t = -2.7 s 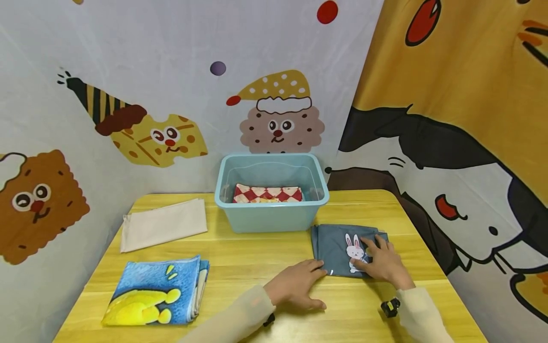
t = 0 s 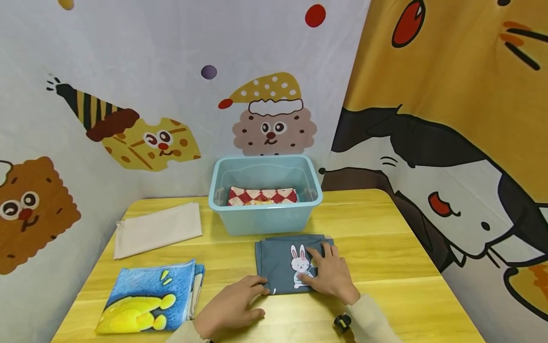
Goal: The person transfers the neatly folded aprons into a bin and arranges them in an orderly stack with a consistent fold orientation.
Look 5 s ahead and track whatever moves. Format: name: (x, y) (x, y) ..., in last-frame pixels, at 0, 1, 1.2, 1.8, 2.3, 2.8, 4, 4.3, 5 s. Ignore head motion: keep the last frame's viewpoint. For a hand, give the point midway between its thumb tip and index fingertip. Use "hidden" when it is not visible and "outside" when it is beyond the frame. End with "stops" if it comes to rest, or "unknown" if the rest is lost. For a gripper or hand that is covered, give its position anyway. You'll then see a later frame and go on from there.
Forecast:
folded gray apron with rabbit print: (295, 264) (278, 267) (278, 267) (280, 267) (281, 267) (281, 268) (282, 270) (280, 269) (278, 263)
left hand: (269, 304) (251, 307) (252, 304) (254, 280) (246, 262) (246, 263) (250, 267) (247, 263) (243, 253)
right hand: (304, 263) (287, 266) (287, 267) (299, 263) (309, 256) (316, 256) (313, 265) (312, 261) (316, 253)

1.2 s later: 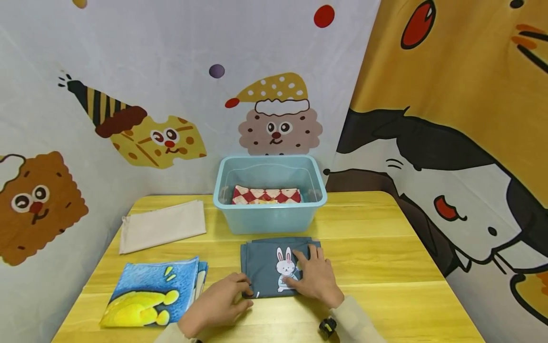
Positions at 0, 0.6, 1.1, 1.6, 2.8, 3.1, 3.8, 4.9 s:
folded gray apron with rabbit print: (281, 267) (283, 267) (284, 267) (284, 267) (284, 270) (283, 269) (281, 263) (278, 244)
left hand: (254, 303) (256, 278) (249, 261) (249, 262) (253, 266) (250, 262) (246, 251) (238, 229)
right hand: (290, 267) (302, 263) (312, 257) (319, 257) (316, 266) (315, 262) (319, 254) (319, 233)

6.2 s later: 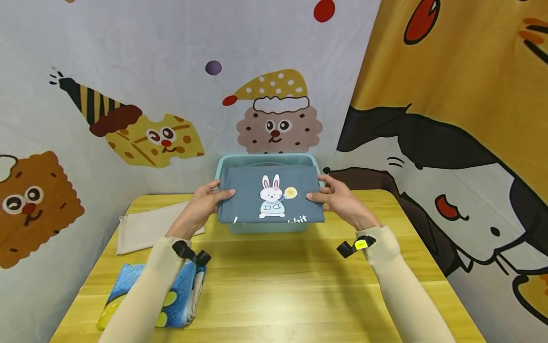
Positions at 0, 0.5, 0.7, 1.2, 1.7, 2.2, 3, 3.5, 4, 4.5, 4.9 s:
folded gray apron with rabbit print: (271, 194) (268, 185) (267, 181) (267, 174) (267, 177) (263, 198) stops
left hand: (229, 183) (229, 174) (229, 170) (232, 165) (231, 165) (228, 164) (218, 182) (201, 197) (179, 214) (159, 233) (150, 252)
right hand: (311, 185) (309, 174) (307, 171) (306, 164) (307, 164) (306, 168) (288, 181) (271, 195) (248, 214) (223, 236) (205, 252)

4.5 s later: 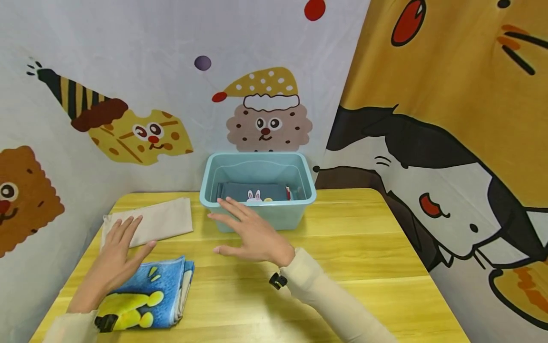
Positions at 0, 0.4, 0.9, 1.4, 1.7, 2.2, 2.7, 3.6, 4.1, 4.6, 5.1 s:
folded blue apron with yellow crown print: (142, 293) (142, 293) (142, 293) (141, 294) (142, 294) (148, 292) (160, 288) (179, 280) (196, 275) (212, 272) (228, 270)
left hand: (146, 231) (137, 250) (129, 281) (135, 294) (138, 293) (143, 291) (156, 286) (179, 279) (195, 273) (210, 269) (227, 267)
right hand: (212, 234) (194, 250) (175, 279) (167, 296) (169, 299) (174, 298) (187, 294) (208, 285) (225, 281) (241, 278) (258, 276)

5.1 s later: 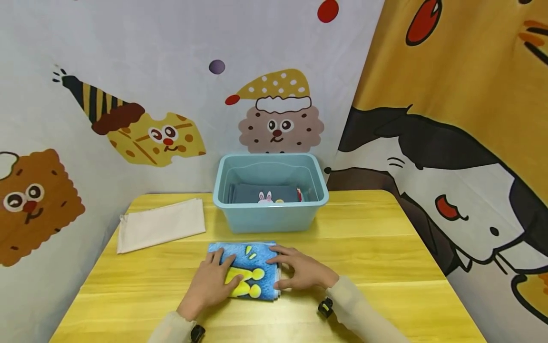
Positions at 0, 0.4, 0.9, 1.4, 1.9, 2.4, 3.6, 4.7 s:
folded blue apron with yellow crown print: (241, 271) (251, 269) (260, 268) (264, 267) (265, 267) (264, 266) (265, 263) (266, 260)
left hand: (240, 267) (249, 266) (257, 266) (256, 264) (238, 251) (229, 256) (235, 264) (236, 261)
right hand: (271, 276) (281, 275) (291, 274) (295, 272) (300, 253) (304, 261) (299, 265) (297, 264)

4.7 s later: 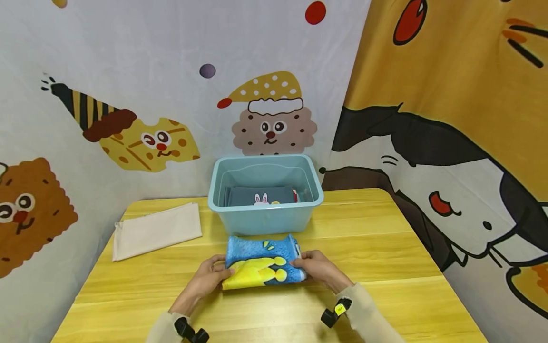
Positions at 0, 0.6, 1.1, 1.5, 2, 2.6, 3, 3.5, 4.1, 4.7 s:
folded blue apron with yellow crown print: (263, 262) (263, 257) (266, 260) (268, 261) (267, 253) (268, 230) (264, 210) (263, 190) (264, 177) (264, 171)
left hand: (233, 264) (232, 261) (234, 265) (235, 263) (231, 251) (232, 228) (227, 208) (226, 189) (230, 172) (234, 167)
right hand: (294, 265) (296, 258) (301, 255) (301, 254) (302, 244) (305, 221) (303, 201) (299, 184) (299, 167) (296, 163)

